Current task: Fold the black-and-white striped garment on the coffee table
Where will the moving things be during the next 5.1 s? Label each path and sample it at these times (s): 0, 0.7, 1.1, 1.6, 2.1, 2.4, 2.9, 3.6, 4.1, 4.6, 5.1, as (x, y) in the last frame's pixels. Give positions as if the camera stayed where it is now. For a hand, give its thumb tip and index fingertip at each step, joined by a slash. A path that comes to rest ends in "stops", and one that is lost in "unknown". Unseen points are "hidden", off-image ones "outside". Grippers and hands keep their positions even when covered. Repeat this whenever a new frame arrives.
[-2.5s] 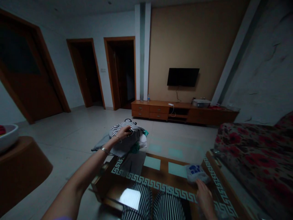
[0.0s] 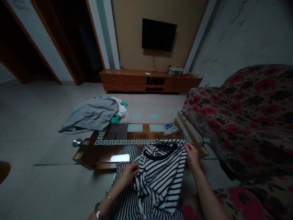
black-and-white striped shirt: (161, 171) (166, 173) (144, 162) (147, 158) (147, 162) (143, 166) (145, 168) (151, 167) (157, 178) (136, 171) (146, 171)
left hand: (137, 170)/(139, 168) (140, 163)/(140, 165) (98, 141)/(95, 141) (142, 167)/(145, 162) (117, 157)/(115, 159) (112, 157)/(110, 158) (132, 156)/(132, 156) (108, 136)/(102, 135) (32, 101)/(37, 95) unknown

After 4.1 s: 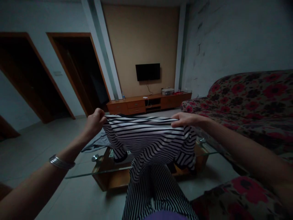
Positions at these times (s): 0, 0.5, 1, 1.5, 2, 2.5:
black-and-white striped shirt: (149, 139) (143, 157) (152, 165) (149, 166) (149, 167) (146, 166)
right hand: (172, 124)/(172, 125) (173, 138)/(172, 139) (169, 164)/(166, 164) (161, 167)/(158, 165) (161, 169)/(160, 168) (159, 151)/(160, 152)

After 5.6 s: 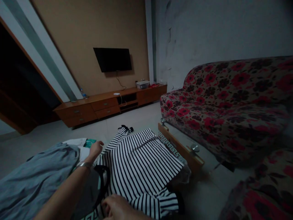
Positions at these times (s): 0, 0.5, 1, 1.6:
black-and-white striped shirt: (137, 168) (139, 174) (141, 182) (152, 172)
left hand: (103, 146)/(105, 147) (133, 177)/(135, 169) outside (154, 137)/(157, 138)
right hand: outside/(101, 209) (181, 163)/(180, 162) (188, 185)/(189, 189) (190, 193)/(188, 194)

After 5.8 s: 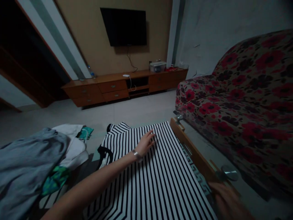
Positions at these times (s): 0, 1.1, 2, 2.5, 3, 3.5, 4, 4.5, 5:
black-and-white striped shirt: (146, 174) (135, 182) (137, 183) (140, 178) (139, 175) (140, 173) (140, 187) (142, 206) (135, 208)

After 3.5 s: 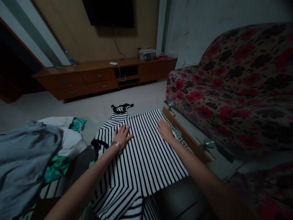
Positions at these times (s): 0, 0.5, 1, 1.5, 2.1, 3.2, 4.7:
black-and-white striped shirt: (140, 153) (142, 161) (146, 172) (141, 173) (143, 179) (143, 191) (144, 162)
left hand: (131, 135)/(129, 126) (125, 177)/(127, 161) (104, 198)/(108, 184) (107, 206)/(108, 186) (106, 215)/(106, 192) outside (102, 152)/(107, 150)
right hand: (156, 127)/(157, 122) (176, 159)/(172, 151) outside outside outside (210, 216)/(199, 204) (171, 129)/(171, 131)

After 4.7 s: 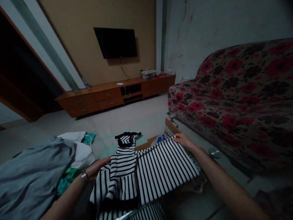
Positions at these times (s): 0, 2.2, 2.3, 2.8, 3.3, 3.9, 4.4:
black-and-white striped shirt: (149, 171) (136, 181) (136, 181) (138, 181) (136, 183) (133, 182) (138, 179)
left hand: (112, 161)/(116, 160) (112, 160)/(116, 162) (109, 159)/(116, 162) (110, 173)/(115, 163) (110, 173)/(114, 165) (107, 174)/(106, 172) (102, 172)/(105, 169)
right hand: (173, 139)/(173, 140) (129, 133)/(127, 132) (133, 132)/(132, 130) (119, 136)/(119, 136) (118, 133)/(118, 133) (133, 138)/(131, 137) (167, 153)/(164, 148)

